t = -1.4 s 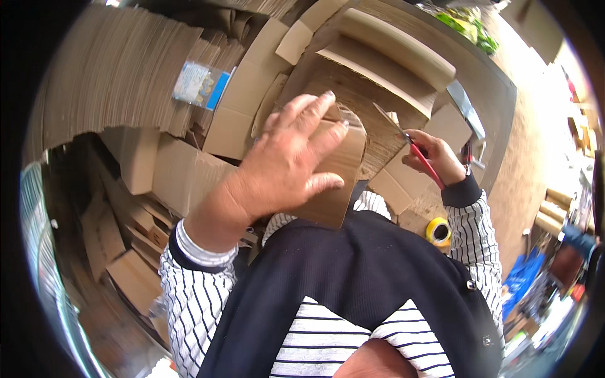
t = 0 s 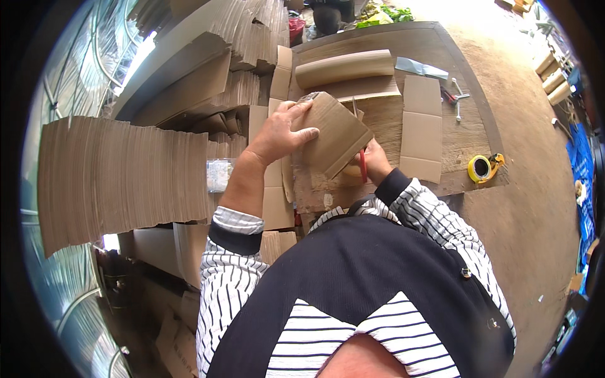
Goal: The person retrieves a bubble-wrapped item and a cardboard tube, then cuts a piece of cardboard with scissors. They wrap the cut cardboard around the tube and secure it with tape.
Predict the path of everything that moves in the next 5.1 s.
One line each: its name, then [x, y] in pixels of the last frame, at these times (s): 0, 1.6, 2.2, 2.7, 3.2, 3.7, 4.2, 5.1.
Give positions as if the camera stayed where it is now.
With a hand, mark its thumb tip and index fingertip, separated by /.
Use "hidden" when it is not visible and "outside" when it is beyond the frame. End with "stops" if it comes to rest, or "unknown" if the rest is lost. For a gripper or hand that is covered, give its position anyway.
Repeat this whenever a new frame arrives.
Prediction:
red-handled scissors: [360, 144] [375, 161] [358, 128] [359, 146] [353, 152] [358, 132] [373, 135] [375, 130]
cardboard end-cap piece: [331, 132] [356, 112] [331, 99] [330, 98] [341, 95] [347, 95] stops
left hand: [315, 133]/[308, 102] [336, 103]/[341, 81] [304, 99]/[297, 84] [303, 100]/[315, 96] [336, 112]/[334, 90] [347, 111]/[345, 91] [351, 114]/[348, 91] [347, 117]/[344, 95]
right hand: [344, 153]/[352, 127] [359, 146]/[360, 150] [338, 123]/[347, 109] [342, 146]/[347, 143] [327, 157]/[344, 148] [332, 135]/[349, 134] [355, 146]/[365, 139] [363, 147]/[379, 141]

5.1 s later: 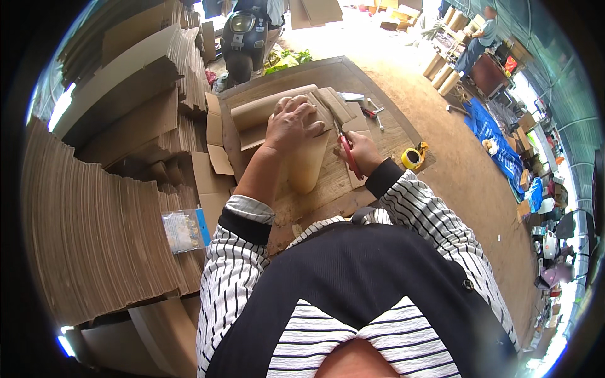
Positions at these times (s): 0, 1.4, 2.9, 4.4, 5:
red-handled scissors: [340, 135] [343, 133] [340, 128] [334, 109] [329, 107]
cardboard tube: [305, 159] [309, 164] [305, 161] [313, 151] [316, 147]
cardboard end-cap piece: [317, 112] [318, 114] [315, 111] [304, 122] [304, 123]
left hand: [320, 126]/[313, 109] [320, 129]/[312, 112] [317, 127]/[309, 111] [308, 136]/[302, 118] [308, 138]/[302, 120]
right hand: [335, 150]/[343, 144] [332, 138]/[337, 146] [332, 136]/[335, 136] [333, 130]/[320, 115] [328, 132]/[312, 107]

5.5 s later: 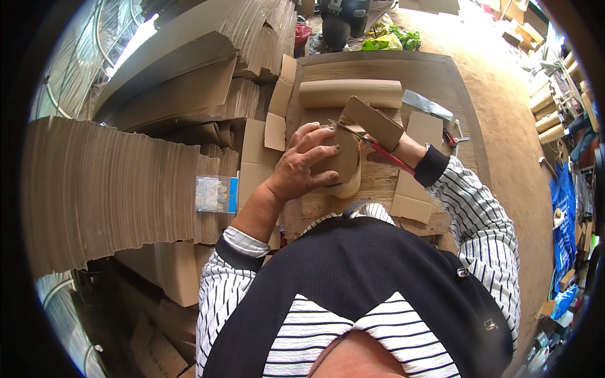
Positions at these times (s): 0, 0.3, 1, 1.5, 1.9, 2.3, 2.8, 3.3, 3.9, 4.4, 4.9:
red-handled scissors: [370, 143] [386, 130] [453, 171] [456, 185] stops
cardboard tube: [346, 184] [351, 175] [345, 158] [333, 159] [326, 153] [297, 168] [310, 141] [323, 140] [358, 154] [346, 172] [354, 163]
cardboard end-cap piece: [337, 157] [338, 152] [320, 152] [302, 155] [309, 148] [284, 156] [304, 147] [323, 153] [319, 166] [312, 175] [328, 157]
small cardboard offcut: [373, 123] [389, 105] [383, 113] stops
yellow tape dispenser: [476, 209] [476, 209] [476, 209] [476, 209] [476, 209] [476, 209] [476, 209] [476, 209] [476, 209] [468, 223] [474, 217]
left hand: [335, 176]/[337, 153] [333, 177]/[334, 154] [325, 193]/[317, 151] [307, 192]/[303, 150] [314, 188]/[308, 147] [291, 166]/[295, 146] [308, 168]/[305, 152] [317, 158]/[315, 146] [309, 162]/[302, 141] [305, 166]/[303, 142] [317, 152]/[311, 134]
right hand: [363, 155]/[353, 132] [382, 145]/[380, 138] [445, 182]/[454, 179] [377, 164]/[377, 148] [314, 155]/[313, 130] [335, 156]/[333, 130] [345, 167]/[338, 138] [344, 173]/[332, 141] [324, 168]/[317, 140] [470, 227]/[477, 235] [472, 222]/[469, 225]

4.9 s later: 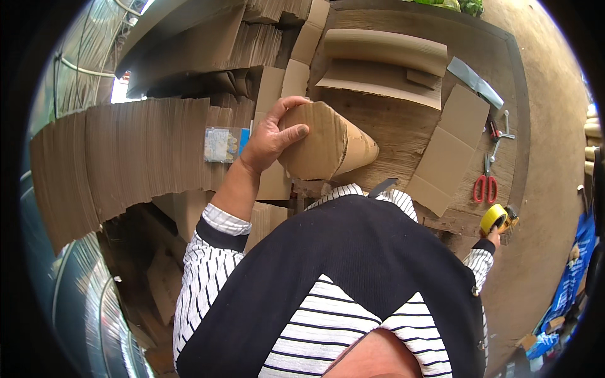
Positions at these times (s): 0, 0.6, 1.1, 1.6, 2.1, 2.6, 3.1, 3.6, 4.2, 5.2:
cardboard tube: [353, 146] [313, 171] [287, 164] [269, 160] [269, 160] [269, 160] [269, 160] [269, 160] [269, 160] [266, 150]
cardboard end-cap piece: [312, 142] [290, 147] [267, 163] [249, 153] [249, 153] [249, 153] [249, 153] [249, 153] [249, 153] [252, 146]
yellow tape dispenser: [498, 219] [406, 106] [263, 119] [322, 108] [328, 110] [321, 105] [311, 101] [381, 111] [384, 130] [356, 133]
left hand: [309, 129]/[308, 104] [318, 120]/[318, 97] [320, 125]/[325, 93] [303, 121]/[301, 98] [245, 99]/[279, 103] [254, 103]/[263, 106] [234, 98]/[248, 103] [222, 118]/[227, 125] [306, 130]/[311, 137] [314, 173]/[280, 82]
right hand: [494, 223]/[491, 224] [446, 131]/[444, 66] [349, 131]/[301, 72] [373, 132]/[321, 77] [367, 133]/[311, 78] [361, 130]/[307, 74] [349, 127]/[282, 72] [406, 135]/[314, 73] [412, 151]/[359, 99] [403, 159]/[358, 106]

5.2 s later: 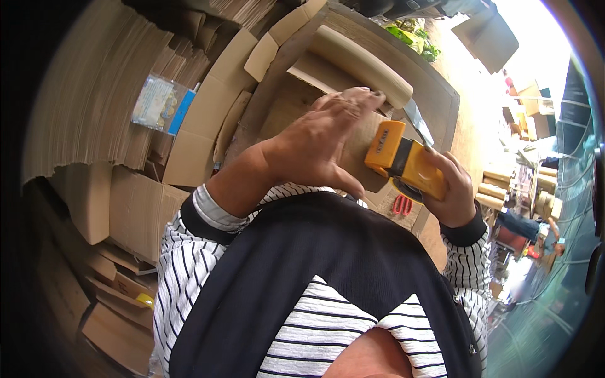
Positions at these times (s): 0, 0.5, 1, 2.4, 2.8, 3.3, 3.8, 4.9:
cardboard tube: [338, 151] [352, 157] [357, 158] [358, 146] [363, 151] [370, 157] [362, 184] [330, 171]
cardboard end-cap piece: [359, 151] [366, 155] [369, 160] [345, 151] [351, 148] [367, 151] [354, 152] [340, 140]
yellow tape dispenser: [405, 163] [411, 169] [410, 177] [357, 171] [353, 160] [373, 138] [381, 113] [396, 145]
left hand: [362, 184]/[379, 93] [341, 180]/[380, 114] [349, 189]/[387, 133] [343, 192]/[375, 157] [340, 185]/[374, 151] [345, 175]/[375, 144] [332, 174]/[371, 126] [321, 179]/[312, 125]
right hand: [426, 190]/[425, 150] [427, 193]/[430, 159] [419, 193]/[430, 170] [367, 182]/[368, 164] [372, 168]/[356, 156] [373, 155]/[387, 128] [382, 122]/[399, 109] [396, 159]/[401, 140]

